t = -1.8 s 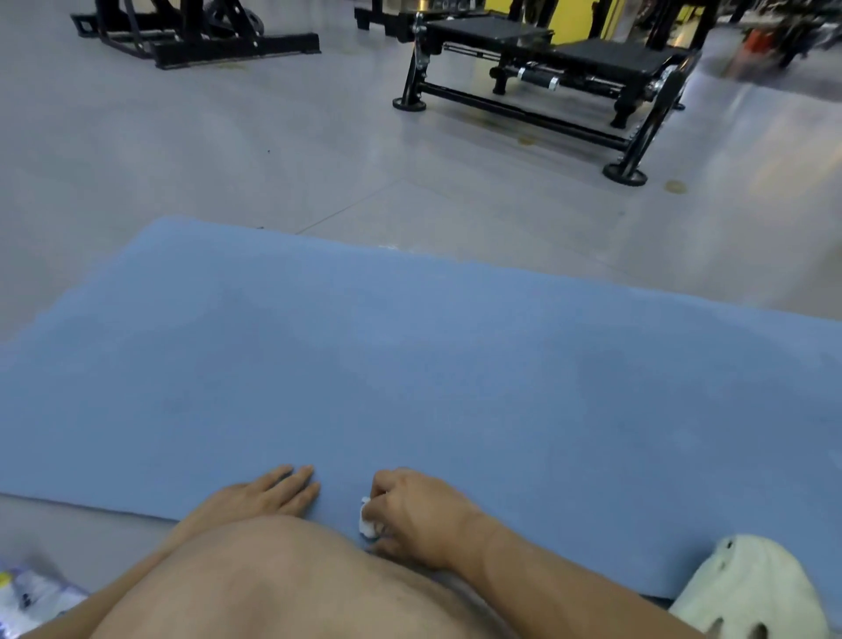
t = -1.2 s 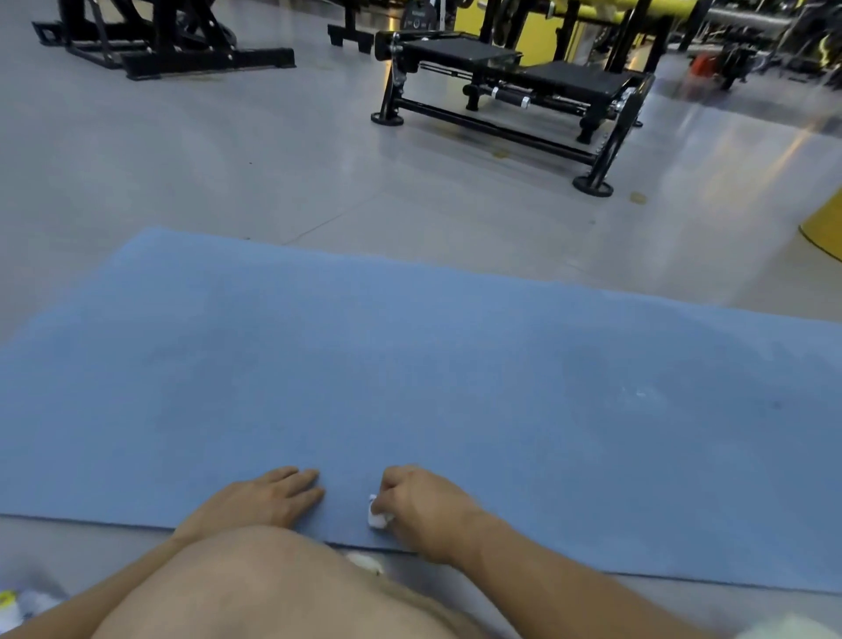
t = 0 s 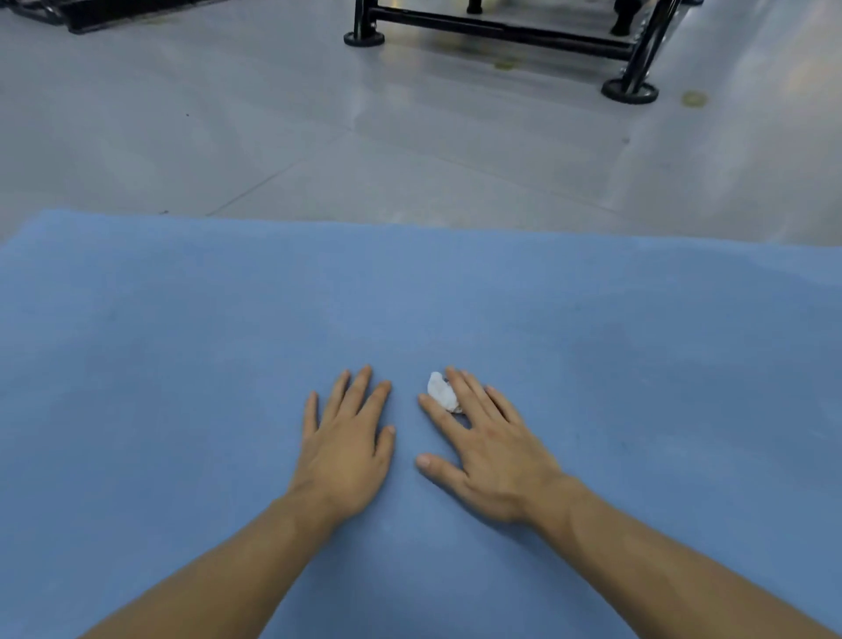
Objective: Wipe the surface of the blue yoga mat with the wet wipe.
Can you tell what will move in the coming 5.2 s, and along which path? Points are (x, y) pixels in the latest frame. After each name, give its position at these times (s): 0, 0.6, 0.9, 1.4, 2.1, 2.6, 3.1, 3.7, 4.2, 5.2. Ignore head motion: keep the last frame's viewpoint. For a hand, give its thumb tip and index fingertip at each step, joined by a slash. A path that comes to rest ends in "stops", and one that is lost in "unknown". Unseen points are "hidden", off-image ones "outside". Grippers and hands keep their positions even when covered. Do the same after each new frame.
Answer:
white wet wipe: (443, 391) (489, 367) (457, 406) (471, 417) (495, 387) (464, 391) (457, 377) (472, 382) (496, 419) (532, 371)
left hand: (387, 423)/(386, 375) (416, 431)/(404, 371) (416, 430)/(406, 370) (416, 429)/(404, 373) (434, 346)/(447, 374) (442, 372)/(450, 377) (404, 357)/(426, 366) (414, 372)/(441, 375) (442, 400)/(455, 422) (434, 423)/(424, 371)
right hand: (422, 457)/(423, 391) (470, 415)/(482, 354) (438, 475)/(445, 397) (476, 424)/(472, 413) (507, 347)/(511, 396) (466, 382)/(476, 395) (481, 377)/(490, 375) (515, 361)/(510, 371) (545, 403)/(545, 409) (492, 409)/(511, 363)

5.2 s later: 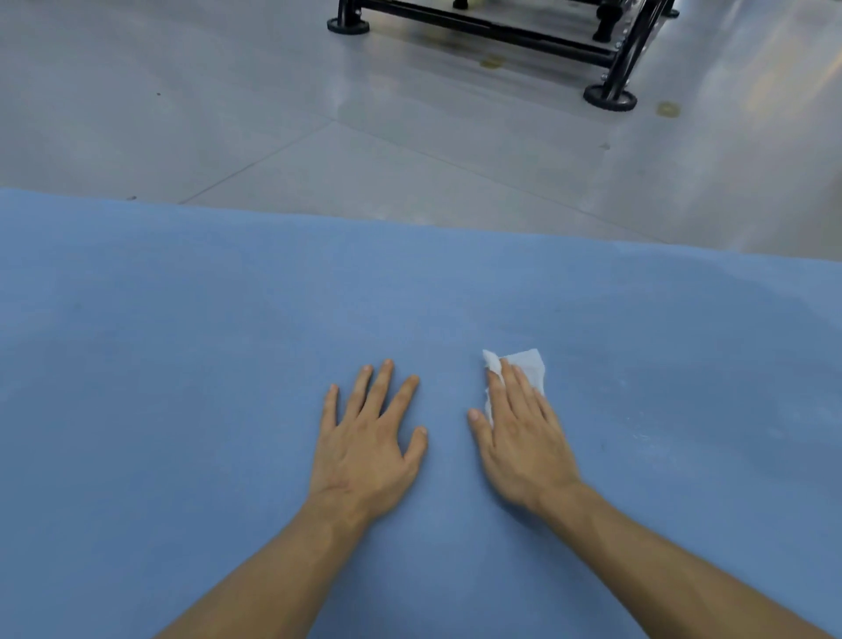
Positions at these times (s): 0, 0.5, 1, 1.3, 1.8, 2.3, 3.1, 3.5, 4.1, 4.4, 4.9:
white wet wipe: (517, 373) (487, 367) (458, 333) (463, 327) (450, 325) (549, 313) (603, 319) (527, 408) (615, 338) (548, 434) (666, 351)
left hand: (419, 424)/(409, 371) (421, 419)/(408, 367) (422, 420)/(407, 369) (421, 420)/(407, 371) (421, 423)/(406, 376) (421, 423)/(408, 378) (424, 421)/(414, 370) (425, 419)/(415, 368) (426, 420)/(417, 368) (458, 441)/(450, 392) (519, 500)/(508, 442)
right hand: (477, 411)/(495, 365) (471, 415)/(473, 358) (450, 378)/(457, 327) (461, 368)/(466, 320) (449, 368)/(450, 320) (546, 348)/(554, 307) (599, 353)/(607, 314) (525, 480)/(507, 413) (612, 377)/(615, 334) (557, 515)/(536, 444) (664, 391)/(669, 348)

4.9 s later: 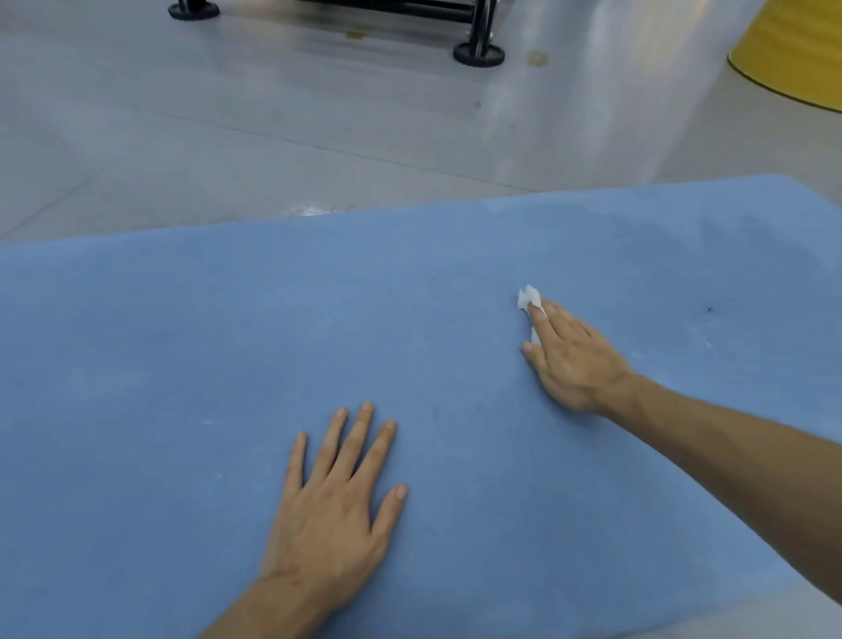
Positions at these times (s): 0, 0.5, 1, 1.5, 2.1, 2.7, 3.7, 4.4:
white wet wipe: (530, 300) (450, 403) (565, 309) (526, 340) (512, 413) (593, 347) (518, 366) (617, 307)
left hand: (396, 485)/(386, 427) (399, 486)/(388, 424) (472, 455)/(454, 407) (476, 448)/(458, 399) stops
right hand: (531, 340)/(535, 297) (468, 477)/(442, 413) (566, 351)/(566, 303) (546, 389)/(529, 334) (540, 492)/(513, 428) (591, 408)/(583, 351) (524, 432)/(511, 375) (598, 354)/(603, 307)

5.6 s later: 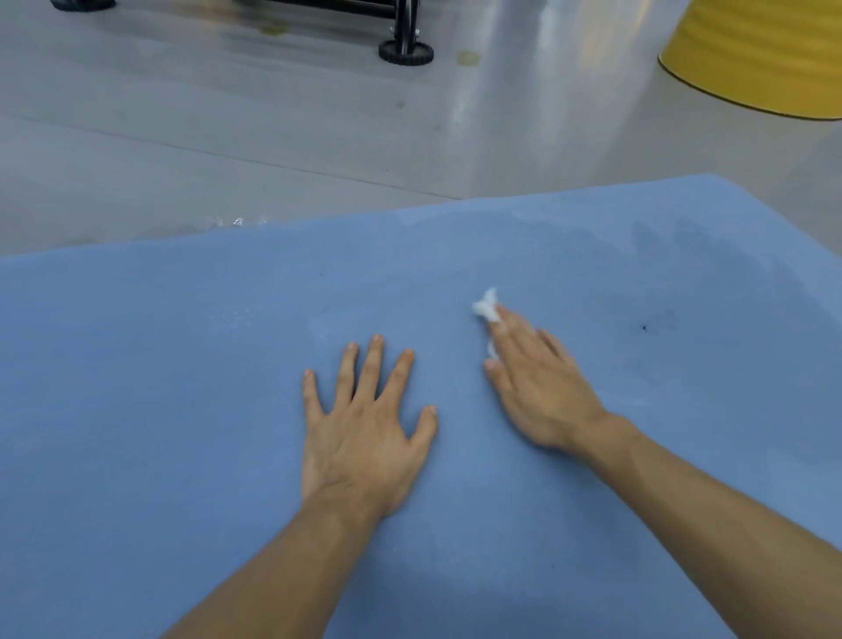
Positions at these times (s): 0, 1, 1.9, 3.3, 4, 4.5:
white wet wipe: (488, 310) (551, 266) (559, 275) (457, 324) (553, 312) (609, 316)
right hand: (493, 359)/(489, 305) (551, 298)/(565, 274) (558, 309)/(571, 285) (477, 392)/(463, 336) (535, 365)/(548, 321) (616, 357)/(621, 326)

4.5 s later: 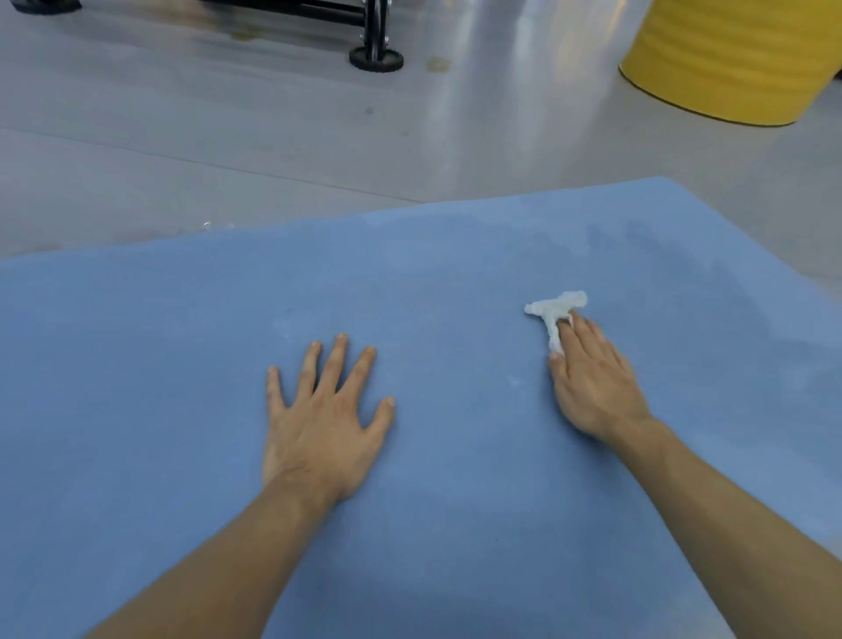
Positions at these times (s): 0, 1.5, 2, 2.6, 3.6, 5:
white wet wipe: (555, 311) (434, 403) (536, 388) (555, 372) (552, 401) (569, 423)
right hand: (560, 348)/(567, 320) (474, 476)/(462, 420) (516, 471)/(515, 419) (577, 440)/(577, 387) (527, 497)/(518, 428) (594, 495)/(589, 436)

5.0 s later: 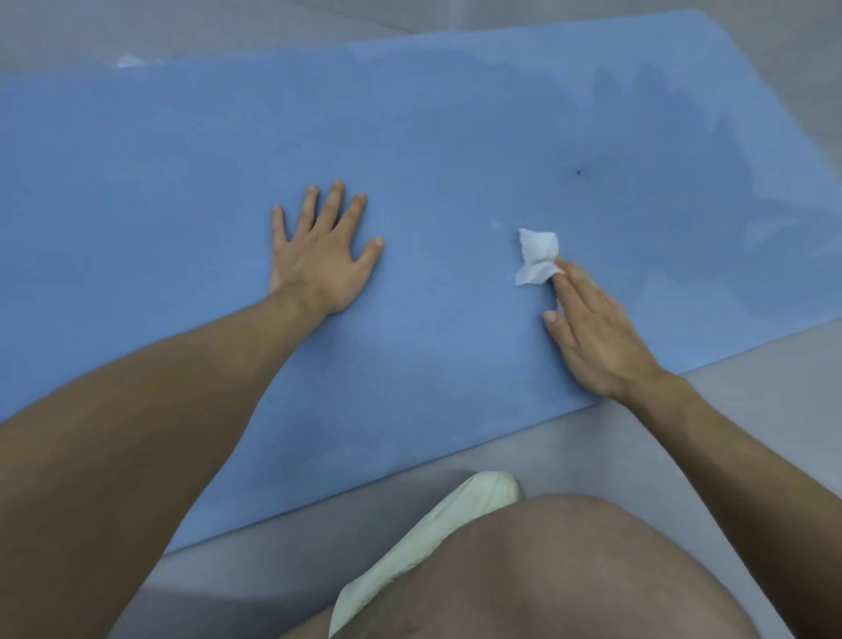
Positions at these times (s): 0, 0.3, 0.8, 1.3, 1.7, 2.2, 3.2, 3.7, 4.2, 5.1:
white wet wipe: (538, 258) (428, 322) (565, 259) (559, 259) (552, 274) (669, 268) (625, 283) (714, 263) (625, 323) (707, 235)
left hand: (376, 237)/(357, 194) (375, 264)/(357, 217) (376, 285)/(359, 235) (377, 285)/(360, 236) (376, 285)/(359, 235) (376, 286)/(360, 237) (557, 323)/(554, 275) stops
right hand: (548, 312)/(555, 272) (455, 402)/(434, 354) (555, 324)/(567, 288) (566, 321)/(574, 291) (555, 354)/(559, 308) (675, 308)/(689, 294) (602, 351)/(611, 308) (710, 292)/(735, 272) (615, 398)/(616, 349) (674, 271)/(701, 239)

